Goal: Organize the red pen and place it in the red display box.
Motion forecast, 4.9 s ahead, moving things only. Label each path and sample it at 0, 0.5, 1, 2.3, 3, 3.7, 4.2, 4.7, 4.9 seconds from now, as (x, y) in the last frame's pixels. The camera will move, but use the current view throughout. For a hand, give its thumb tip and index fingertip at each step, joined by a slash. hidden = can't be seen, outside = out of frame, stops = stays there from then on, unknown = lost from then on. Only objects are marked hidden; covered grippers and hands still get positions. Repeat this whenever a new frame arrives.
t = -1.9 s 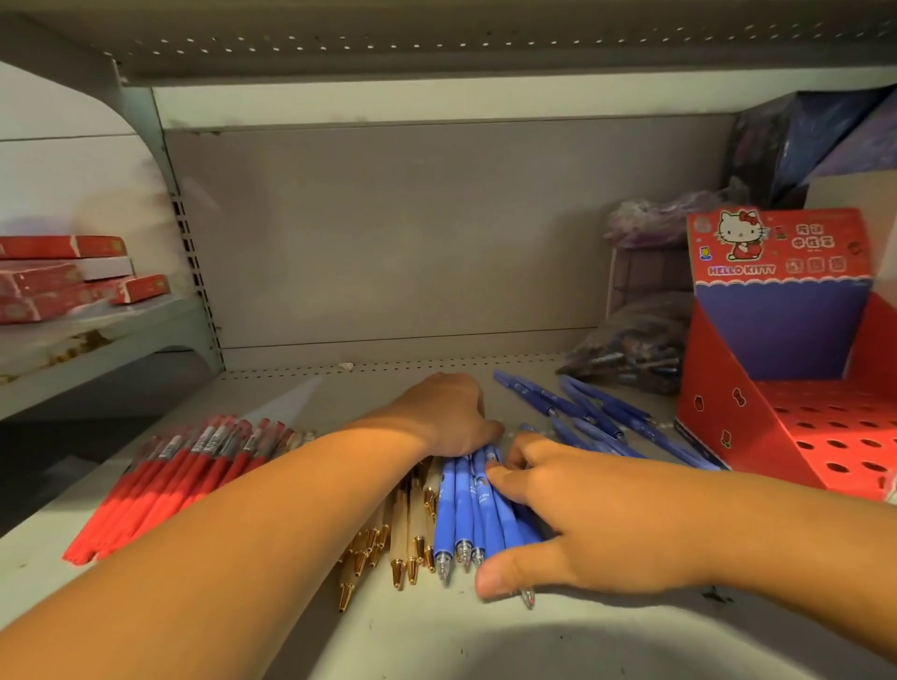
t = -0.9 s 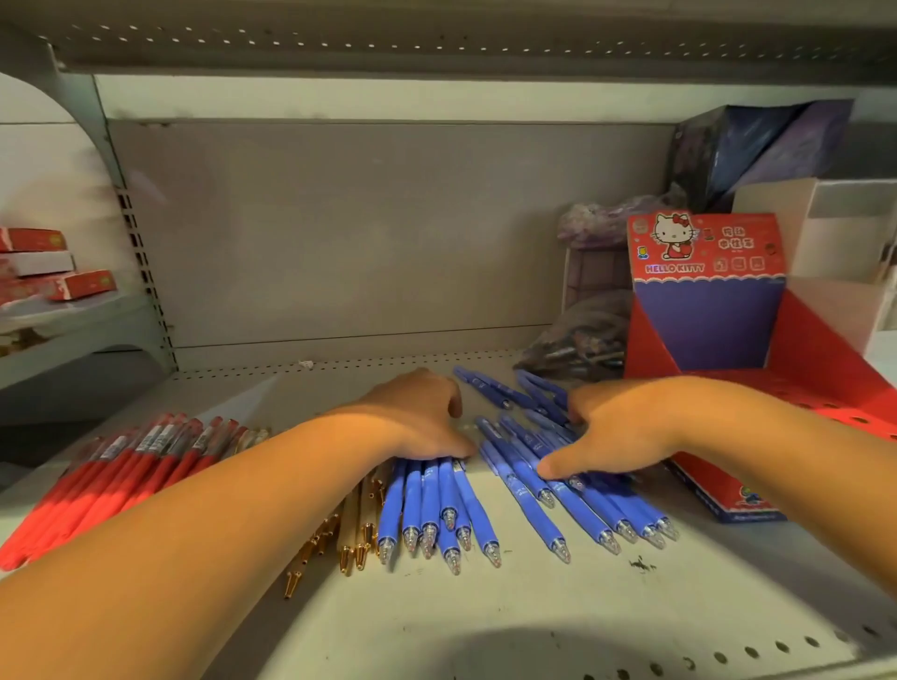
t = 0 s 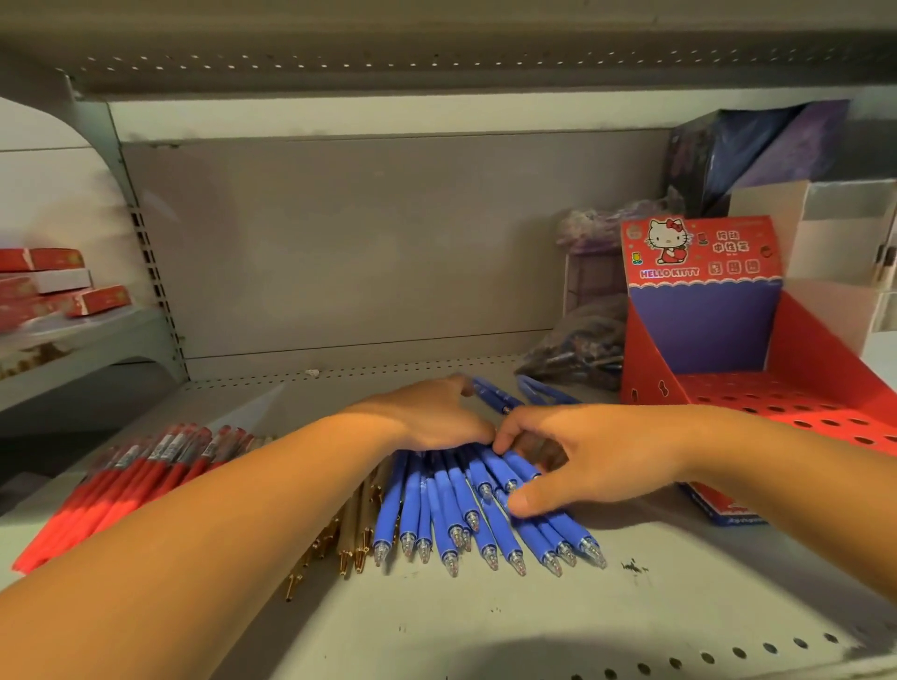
bunch of blue pens: (462, 494) (465, 498) (470, 505) (453, 498) (457, 486) (467, 514) (468, 511) (465, 498) (466, 496)
handful of blue pens: (526, 394) (526, 394) (526, 394) (577, 399) (575, 394) (466, 480) (466, 485) hidden hidden
left hand: (502, 436)/(481, 385) (507, 440)/(501, 439) (517, 421)/(489, 440) (545, 399)/(567, 382) (558, 395)/(559, 392) (470, 457)/(499, 461) (441, 465)/(476, 447) (434, 454)/(463, 440) (464, 505)/(467, 451)
right hand: (506, 512)/(486, 453) (578, 614)/(493, 463) (540, 596)/(504, 479) (506, 479)/(498, 483) (488, 526)/(487, 492) (541, 451)/(508, 462) (481, 460)/(477, 459) (478, 468)/(494, 465) (499, 552)/(460, 470)

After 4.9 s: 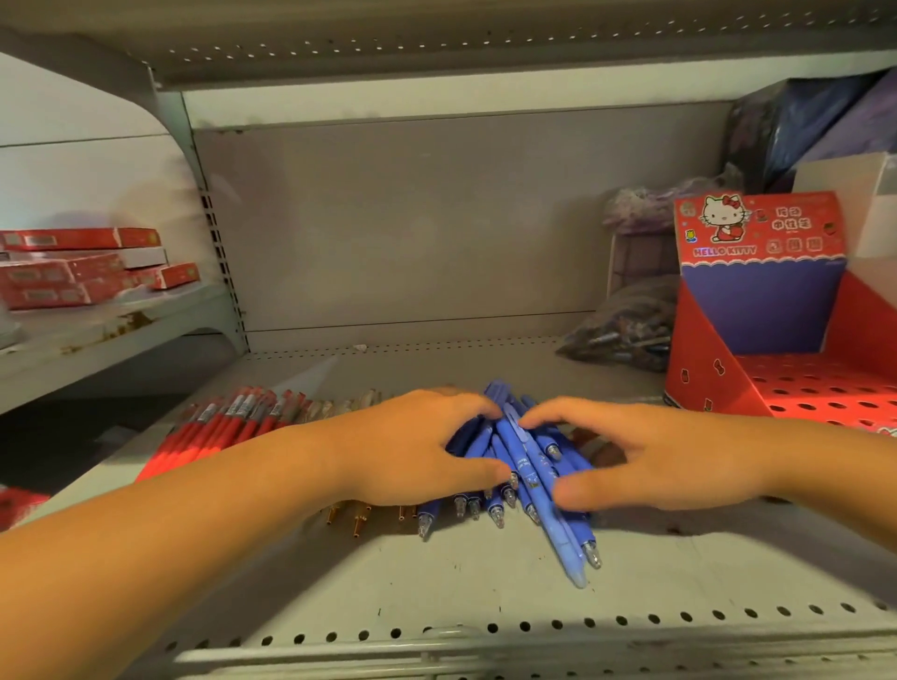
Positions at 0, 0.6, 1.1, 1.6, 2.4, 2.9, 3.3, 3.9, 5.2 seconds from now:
bundle of red pens: (207, 428) (207, 428) (207, 428) (207, 428) (207, 428) (207, 428) (207, 428) (207, 428) (254, 452)
left hand: (513, 465)/(514, 418) (530, 475)/(532, 420) (495, 512)/(519, 413) (517, 504)/(529, 423) (542, 386)/(525, 367) (534, 388)/(523, 400) (546, 378)/(527, 394) (352, 393)/(359, 402) (226, 419)/(210, 442)
right hand: (548, 504)/(509, 433) (569, 598)/(491, 452) (523, 525)/(490, 416) (549, 546)/(491, 414) (578, 541)/(527, 437) (563, 523)/(526, 432) (560, 548)/(523, 443) (529, 464)/(520, 436) (221, 429)/(248, 417)

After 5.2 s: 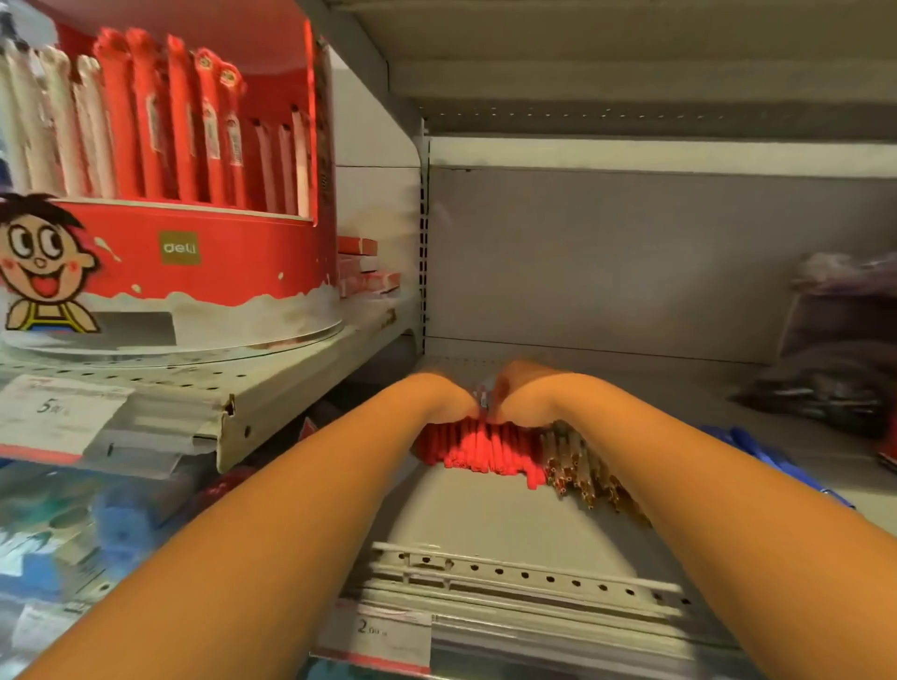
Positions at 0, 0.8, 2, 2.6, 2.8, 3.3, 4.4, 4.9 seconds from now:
bundle of red pens: (474, 442) (461, 440) (489, 341) (855, 400) outside outside outside outside
red pen with clear cap: hidden hidden (569, 341) outside outside outside outside outside
left hand: (481, 409)/(455, 426) (473, 415)/(462, 423) (513, 358)/(503, 341) outside outside outside outside outside
right hand: (483, 416)/(495, 410) (482, 417)/(494, 403) (562, 322)/(556, 320) outside outside outside outside outside

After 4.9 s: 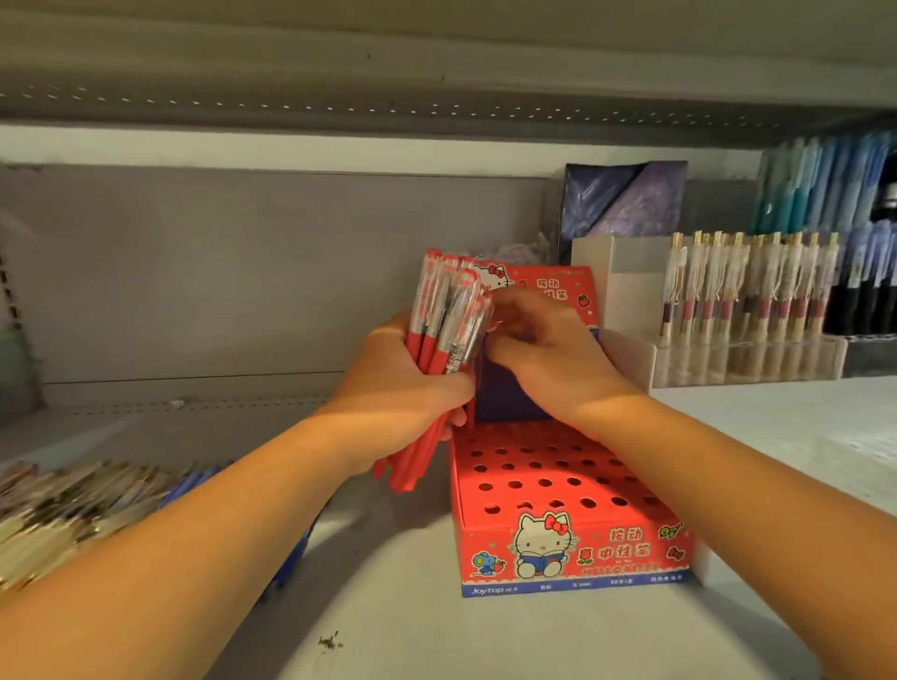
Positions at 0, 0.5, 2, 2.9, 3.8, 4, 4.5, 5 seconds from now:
red pen with clear cap: hidden (464, 366) (496, 393) stops
red pen with clear cap: hidden hidden hidden (531, 357) (515, 387) stops
red pen with clear cap: hidden hidden hidden hidden hidden hidden (474, 369) (539, 365)
left hand: (464, 381)/(465, 355) (482, 381)/(480, 350) (464, 375)/(472, 349) (492, 350)/(469, 344) (486, 353)/(473, 348) (488, 360)/(479, 351) (484, 332)/(474, 331) (481, 354)/(466, 345)
right hand: (491, 346)/(464, 314) (482, 334)/(476, 320) (502, 328)/(493, 305) (546, 309)/(540, 281) (535, 370)/(507, 348) (522, 325)/(507, 301) (506, 314)/(505, 296) (539, 311)/(529, 292)

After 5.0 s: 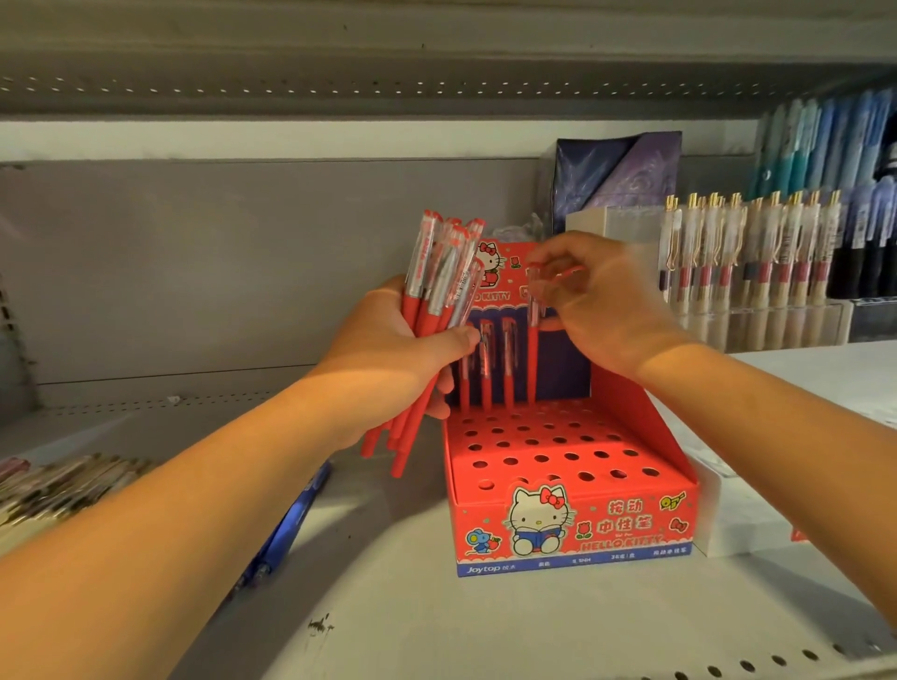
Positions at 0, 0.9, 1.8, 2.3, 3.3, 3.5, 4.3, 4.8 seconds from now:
red pen with clear cap: (533, 341) (534, 360) stops
red pen with clear cap: hidden hidden (500, 352) (553, 344) (555, 362) stops
red pen with clear cap: hidden hidden hidden hidden hidden hidden (557, 326) (572, 351)
left hand: (471, 329)/(455, 319) (477, 331)/(470, 328) (471, 312)/(460, 303) (476, 322)/(463, 318) (491, 334)/(471, 336) (494, 342)/(478, 336) (483, 331)/(463, 352) (488, 333)/(467, 354)
right hand: (531, 286)/(520, 266) (549, 327)/(533, 318) (522, 267)/(513, 254) (551, 273)/(540, 269) (558, 308)/(542, 297) (501, 291)/(491, 270) (568, 271)/(554, 250) (575, 287)/(561, 267)

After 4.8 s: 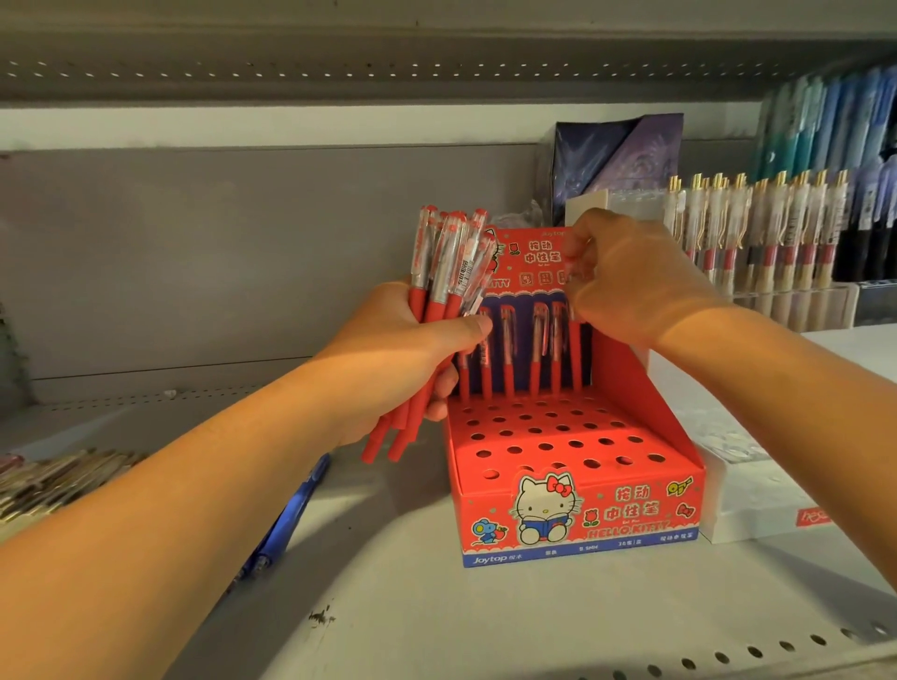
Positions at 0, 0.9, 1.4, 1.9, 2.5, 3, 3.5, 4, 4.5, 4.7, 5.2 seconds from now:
bundle of red pens: (435, 325) (436, 329) (398, 301) (416, 305) (422, 311) (422, 305) (434, 313) (419, 315) (424, 316) stops
red pen with clear cap: (575, 336) (568, 360) stops
red pen with clear cap: hidden (458, 339) (476, 335) (485, 314) (485, 356) (465, 363) stops
red pen with clear cap: hidden hidden hidden hidden hidden hidden (464, 313) (496, 301) (505, 341) (496, 357) (489, 365)
left hand: (488, 319)/(467, 341) (497, 312)/(490, 330) (429, 295)/(433, 283) (445, 310)/(446, 314) (453, 321)/(451, 317) (455, 305)/(455, 315) (474, 314)/(473, 324) (460, 311)/(464, 315) (469, 309)/(452, 332) (470, 311)/(458, 339) (475, 293)/(477, 315)
right hand: (576, 273)/(562, 252) (478, 291)/(480, 273) (513, 262)/(513, 251) (543, 243)/(546, 238) (491, 297)/(503, 284) (472, 323)/(462, 300) (494, 281)/(482, 264) (551, 231)/(547, 210) (516, 264)/(511, 249) (498, 296)/(491, 284) (482, 298)/(473, 266)

